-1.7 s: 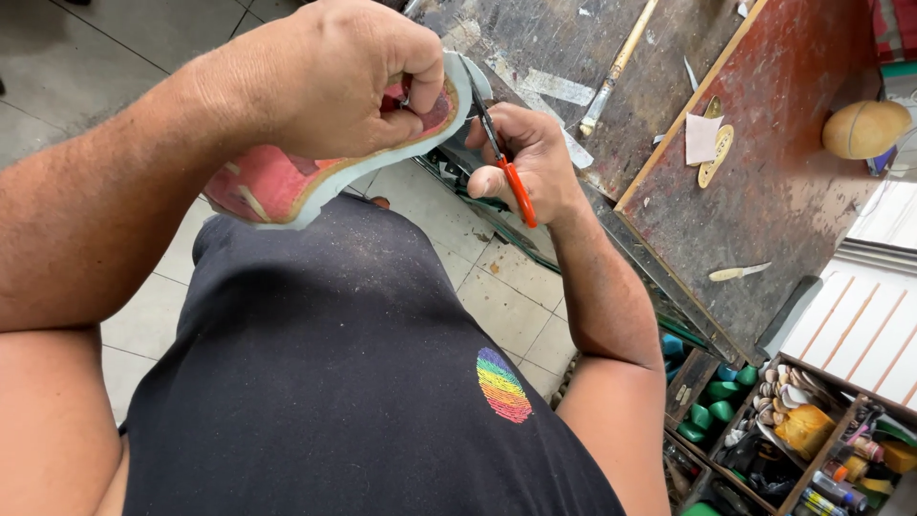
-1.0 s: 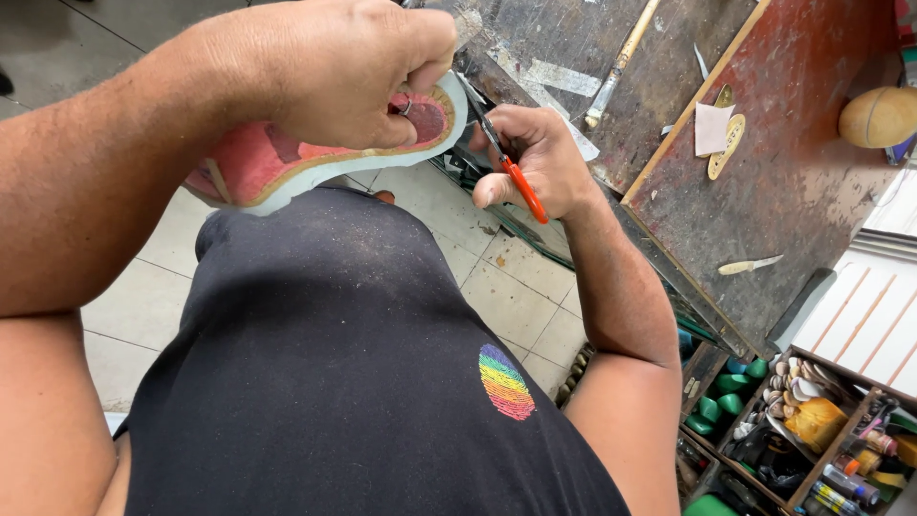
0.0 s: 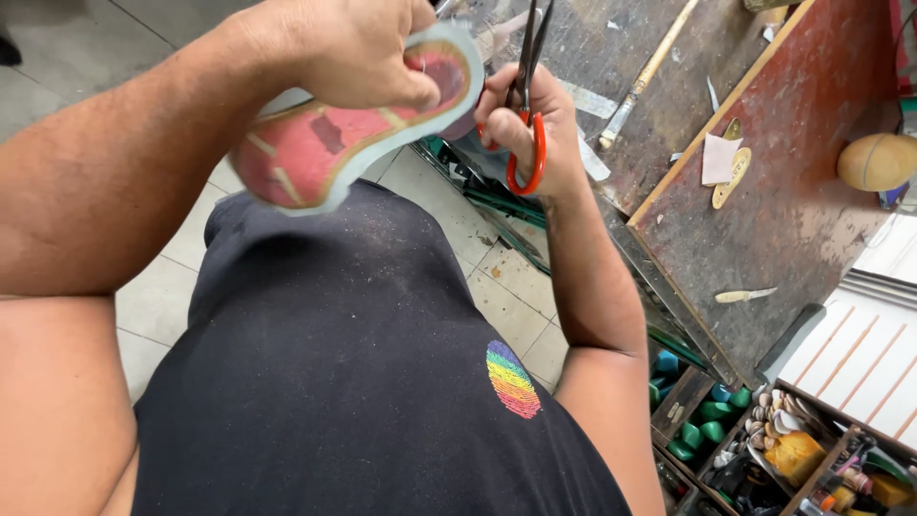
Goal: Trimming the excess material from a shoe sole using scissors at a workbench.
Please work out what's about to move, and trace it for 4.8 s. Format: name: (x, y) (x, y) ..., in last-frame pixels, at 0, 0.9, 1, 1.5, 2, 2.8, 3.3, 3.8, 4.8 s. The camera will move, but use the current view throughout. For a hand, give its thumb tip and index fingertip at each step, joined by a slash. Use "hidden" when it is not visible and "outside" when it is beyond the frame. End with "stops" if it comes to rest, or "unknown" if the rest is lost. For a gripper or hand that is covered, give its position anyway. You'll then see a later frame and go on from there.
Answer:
pink shoe sole with pale grey edging: (358, 122) (345, 131) (345, 132) (343, 128) (336, 133) (360, 118) (346, 99) (379, 99) (369, 111)
orange-handled scissors: (524, 97) (517, 114) (516, 120) (514, 124) (509, 126) (549, 95) (443, 107) (426, 139) (428, 180)
left hand: (420, 93)/(389, 73) (427, 121)/(396, 100) (425, 126)/(397, 112) (427, 118)/(387, 95) (416, 123)/(366, 92) (431, 68)/(406, 98) (348, 89)/(363, 99) (387, 100)/(412, 101) (383, 85)/(368, 111)
right hand: (492, 116)/(489, 92) (489, 158)/(507, 120) (488, 161)/(504, 123) (489, 166)/(498, 123) (484, 170)/(488, 125) (506, 130)/(515, 71) (443, 110)/(418, 100) (461, 146)/(406, 161) (417, 201)/(402, 179)

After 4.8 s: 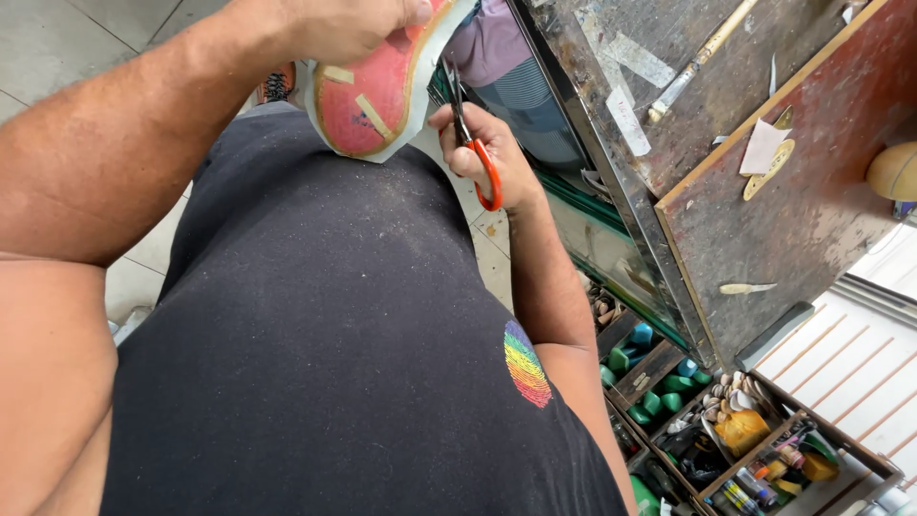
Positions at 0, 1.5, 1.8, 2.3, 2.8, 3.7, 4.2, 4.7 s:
pink shoe sole with pale grey edging: (401, 40) (409, 6) (414, 5) (428, 19) (428, 22) (420, 32) (416, 0) outside
orange-handled scissors: (463, 132) (466, 130) (462, 120) (470, 124) (476, 118) (499, 111) (467, 154) (644, 107)
left hand: (421, 10)/(399, 39) (421, 3)/(376, 13) (421, 10)/(369, 4) (421, 22)/outside (420, 35)/(364, 17) (418, 45)/(355, 19) unknown
right hand: (449, 154)/(433, 126) (458, 147)/(434, 123) (448, 143)/(443, 136) (458, 151)/(446, 134) (458, 140)/(454, 130) (473, 123)/(475, 114) (442, 196)/(445, 156) (606, 108)/(659, 69)

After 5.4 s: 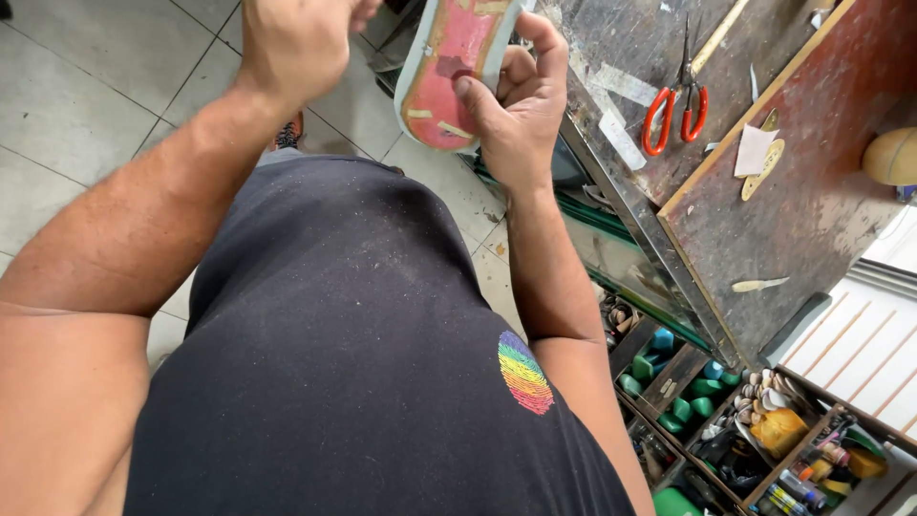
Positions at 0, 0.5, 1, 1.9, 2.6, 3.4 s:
pink shoe sole with pale grey edging: (461, 52) (415, 32) (345, 15) (412, 83) (404, 197) (378, 165)
left hand: outside/(369, 17) (370, 24)/(360, 22) (335, 29)/(352, 8) unknown
right hand: (461, 77)/(513, 23) (414, 61)/(471, 7) (346, 61)/(383, 10) (410, 168)/(430, 129) (433, 219)/(408, 226) (381, 169)/(397, 203)

